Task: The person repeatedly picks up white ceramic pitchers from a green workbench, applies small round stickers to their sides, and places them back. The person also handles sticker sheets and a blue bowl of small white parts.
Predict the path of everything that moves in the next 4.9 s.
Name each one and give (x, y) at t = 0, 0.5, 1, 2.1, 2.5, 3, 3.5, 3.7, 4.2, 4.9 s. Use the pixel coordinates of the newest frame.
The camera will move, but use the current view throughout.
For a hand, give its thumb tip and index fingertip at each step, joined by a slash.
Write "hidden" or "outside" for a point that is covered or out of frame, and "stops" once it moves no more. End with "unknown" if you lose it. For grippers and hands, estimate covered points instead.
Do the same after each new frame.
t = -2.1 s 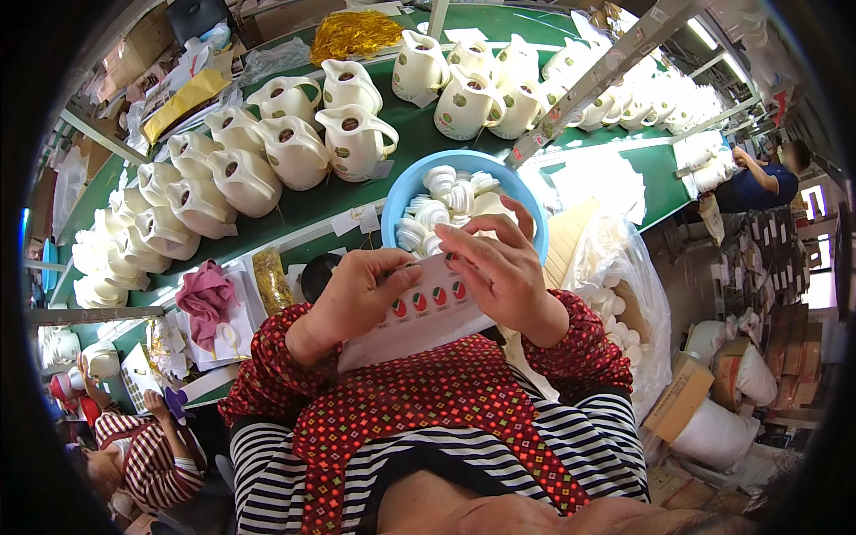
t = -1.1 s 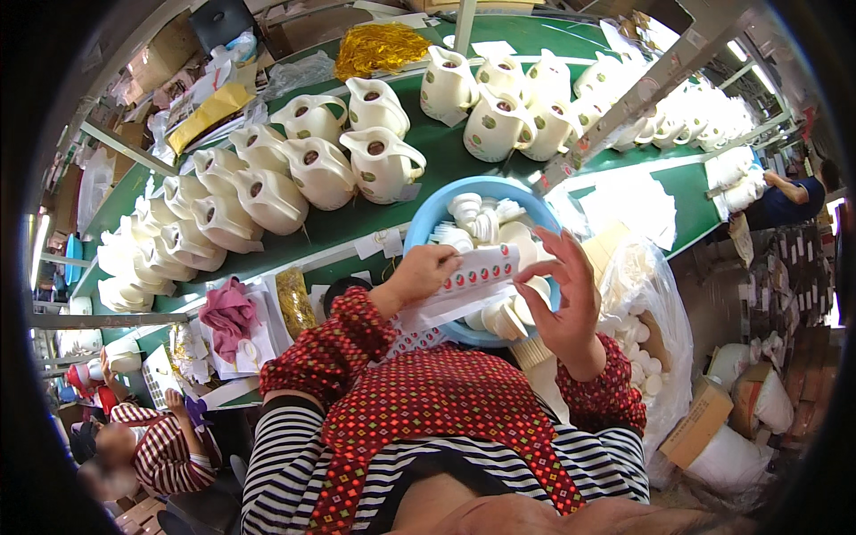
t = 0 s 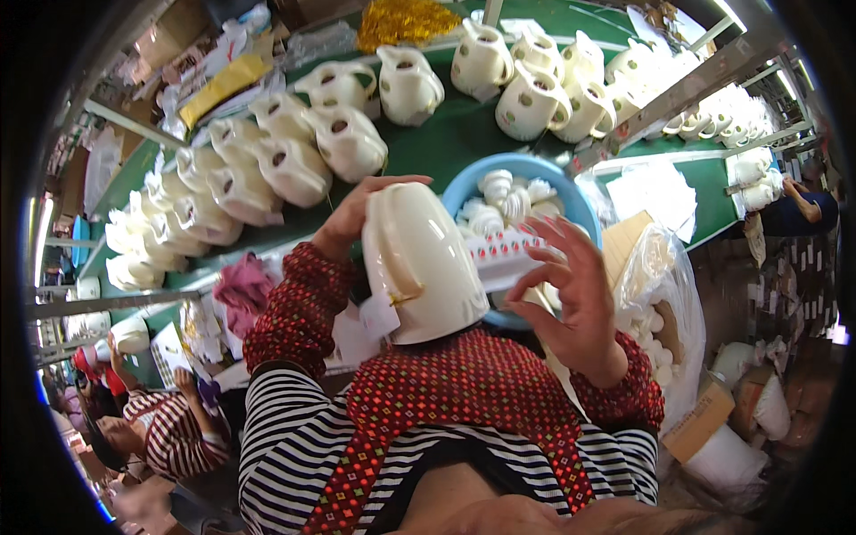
white pitcher: (421, 263) (427, 304) (424, 307) (497, 116) stops
white pitcher: (408, 84) (408, 84) (408, 84) (408, 84) (422, 88) (406, 200) (418, 299) (415, 298) (421, 293) (431, 52)
left hand: (402, 194)/(428, 186) (420, 240)/(449, 236) (412, 243)/(443, 237) (483, 113)/(483, 62) (424, 90)/(421, 54) (366, 128)/(395, 124) (419, 229)/(443, 233) (413, 228)/(439, 233) (416, 229)/(440, 232) (434, 52)/(432, 18)
right hand: (515, 306)/(552, 219) (446, 363)/(439, 293) (427, 342)/(435, 282) (560, 267)/(597, 226) (571, 271)/(604, 234) (519, 280)/(557, 208) (439, 357)/(441, 273) (435, 355)/(429, 278) (425, 324)/(454, 243) (536, 280)/(540, 273)

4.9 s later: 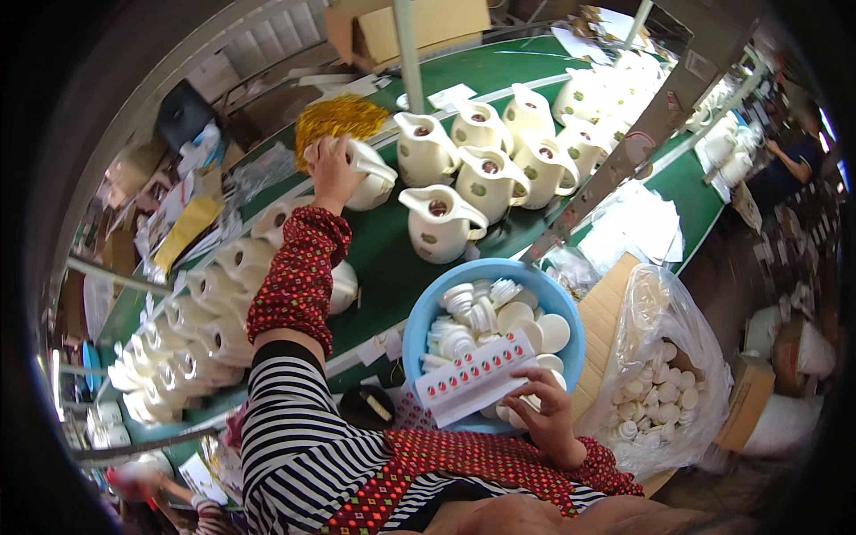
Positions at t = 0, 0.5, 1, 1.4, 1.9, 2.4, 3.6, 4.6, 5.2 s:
white sticker sheet: (476, 377) (476, 377) (476, 377) (476, 377) (476, 377) (476, 377) (488, 381) (401, 518) (374, 511)
white pitcher: (340, 286) (340, 286) (334, 284) (369, 429) (383, 459) (380, 453) (383, 233) stops
left hand: (362, 172)/(349, 136) (363, 216)/(345, 159) (326, 279)/(320, 247) (334, 392)/(366, 354) (353, 424)/(396, 391) (352, 420)/(385, 384) (479, 377)/(473, 353) (407, 476)/(403, 460) (369, 489)/(371, 479)
right hand: (507, 403)/(510, 396) (508, 395)/(513, 381) (487, 423)/(493, 415) (414, 487)/(418, 479) (410, 508)/(408, 499) (399, 471)/(405, 424) (512, 361)/(506, 334) (411, 480)/(373, 474) (377, 494)/(367, 475)

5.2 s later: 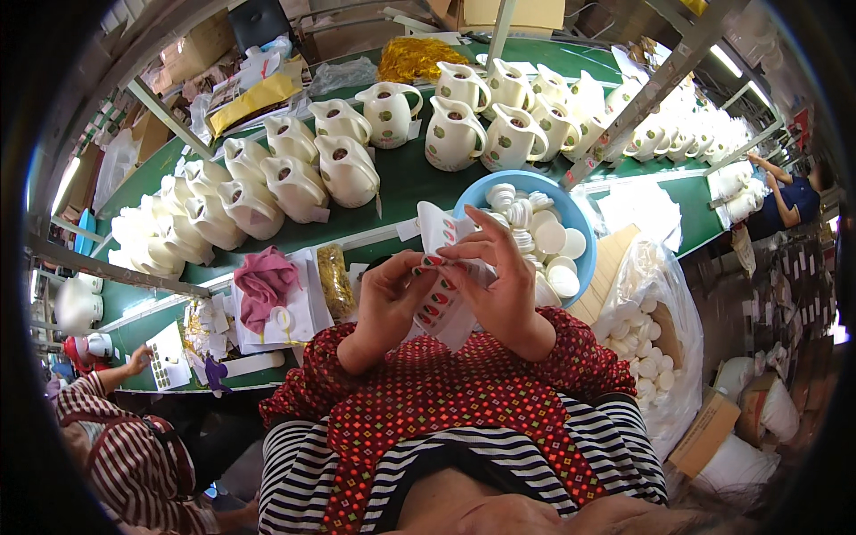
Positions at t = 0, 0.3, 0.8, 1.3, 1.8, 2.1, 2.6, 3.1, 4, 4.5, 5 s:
white sticker sheet: (445, 278) (445, 250) (452, 243) (466, 234) (476, 202) (466, 177) (495, 167) (505, 240) stops
white pitcher: (389, 114) (389, 114) (389, 114) (389, 114) (389, 114) (389, 114) (389, 114) (389, 114) (397, 97) (419, 265) (412, 300)
left hand: (431, 275)/(438, 261) (418, 271)/(419, 254) (423, 259)/(417, 231) (447, 254)/(440, 216) (458, 232)/(454, 206) (462, 229)/(452, 202) (489, 214)/(475, 192) (474, 199)/(470, 175) (375, 101)/(374, 86) (377, 255)/(368, 259) (375, 310)/(361, 313)
right hand: (446, 270)/(470, 208) (430, 262)/(451, 214) (437, 271)/(473, 214) (461, 252)/(504, 194) (477, 228)/(526, 176) (479, 227)/(520, 182) (493, 221)/(533, 180) (515, 230)/(546, 184) (528, 215)/(560, 176) (478, 257)/(500, 195) (469, 290)/(482, 230)

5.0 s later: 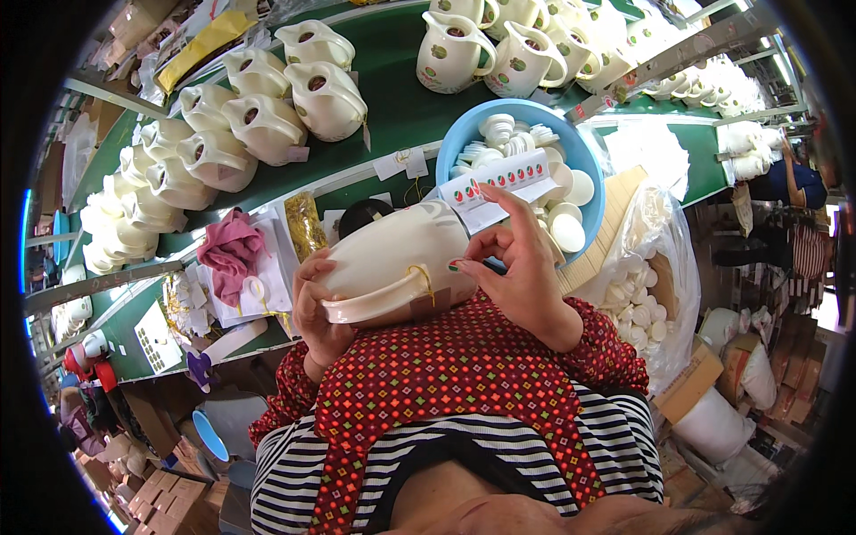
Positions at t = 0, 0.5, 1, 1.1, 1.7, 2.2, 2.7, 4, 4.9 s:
white pitcher: (395, 265) (391, 270) (389, 266) (393, 269) (393, 204) (348, 11) (404, 7) (419, 14) (419, 14)
white pitcher: (326, 100) (326, 100) (326, 100) (326, 100) (326, 100) (326, 100) (326, 100) (395, 234) (371, 270)
left hand: (351, 292)/(335, 296) (353, 302)/(335, 308) (362, 301)/(337, 309) (359, 300)/(336, 306) (339, 211)/(324, 191) (346, 0)/outside (412, 4)/(411, 2) (353, 177)/(375, 166) (314, 268)/(306, 231)
right hand: (463, 265)/(481, 191) (456, 268)/(464, 196) (455, 268)/(460, 192) (451, 266)/(471, 185) (464, 177)/(515, 118) (509, 214)/(529, 168) (522, 190)/(542, 161) (480, 242)/(497, 182) (430, 273)/(447, 213)

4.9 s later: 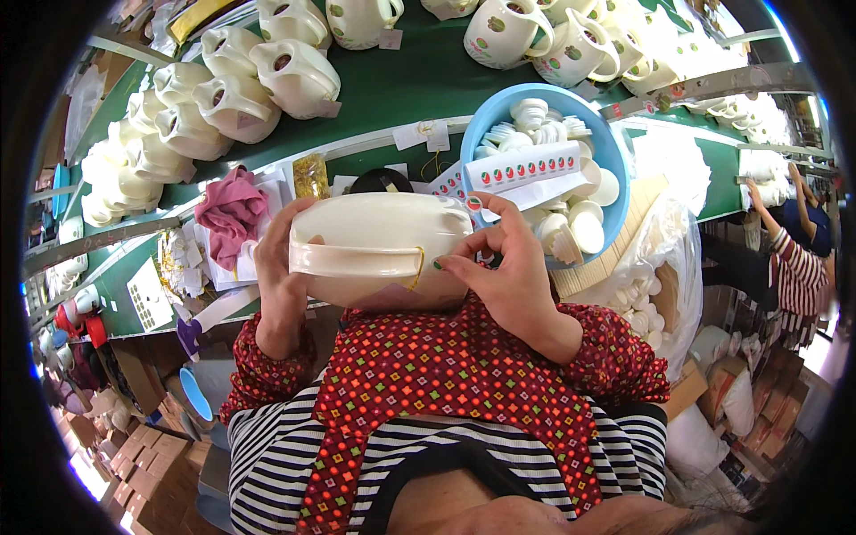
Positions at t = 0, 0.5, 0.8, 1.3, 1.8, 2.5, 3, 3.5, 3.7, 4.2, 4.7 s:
white pitcher: (380, 251) (381, 238) (386, 122) (457, 42) (466, 41) stops
white pitcher: (361, 20) (361, 20) (361, 20) (361, 20) (373, 10) (408, 184) (431, 228) (426, 227) (427, 226) (369, 18) outside
left hand: (318, 245)/(313, 202) (315, 241)/(307, 201) (342, 123)/(315, 80) (478, 61)/(482, 13) (369, 4)/outside (392, 112)/(418, 103) (439, 153)/(464, 151) (434, 153)/(458, 151) (427, 155)/(452, 152) (355, 5)/outside outside
right hand: (446, 264)/(472, 200) (448, 241)/(498, 175) (486, 197)/(541, 133) (547, 179)/(549, 173) (582, 142)/(571, 131) (501, 238)/(507, 216) (461, 298)/(463, 284) (447, 289)/(456, 269) (440, 264)/(475, 183) (656, 318)/(582, 214) (748, 318)/(720, 277)

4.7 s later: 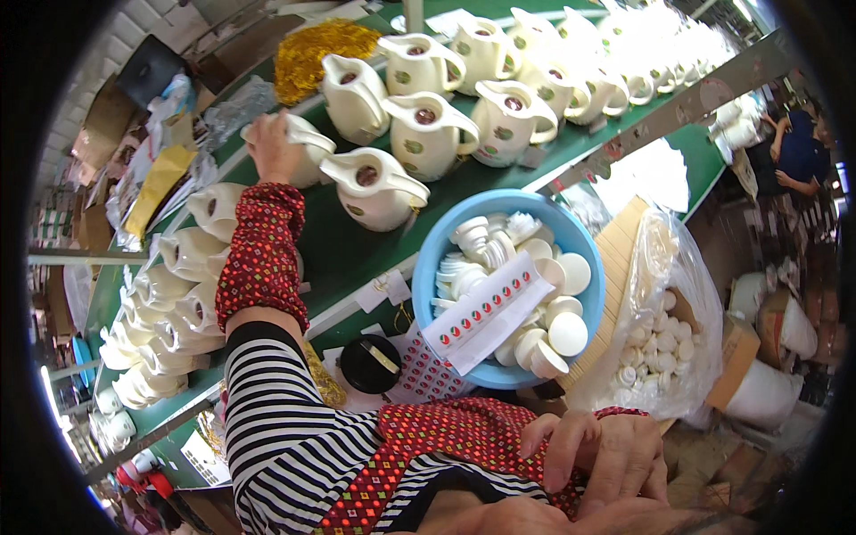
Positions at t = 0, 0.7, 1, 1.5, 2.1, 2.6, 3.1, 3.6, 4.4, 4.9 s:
white sticker sheet: (488, 314) (488, 310) (478, 339) (418, 428) (374, 474) (399, 511) (412, 511) (405, 517) (409, 469) (450, 364)
left hand: (299, 140)/(284, 110) (479, 324)/(463, 289) (470, 317)/(465, 313) (405, 438)/(364, 406) (355, 465)/(356, 448) (369, 478)/(372, 470) (357, 465)/(368, 453) (353, 462)/(375, 453) (337, 417)/(361, 430) (375, 285)/(348, 268)
right hand: (662, 503)/(596, 517) (522, 347)/(513, 310) (503, 331)/(463, 303) (445, 395)/(433, 386) (414, 448)/(391, 440) (394, 476)/(387, 469) (398, 465)/(384, 472) (384, 465)/(348, 488) (405, 441)/(376, 446) (487, 366)/(524, 293)

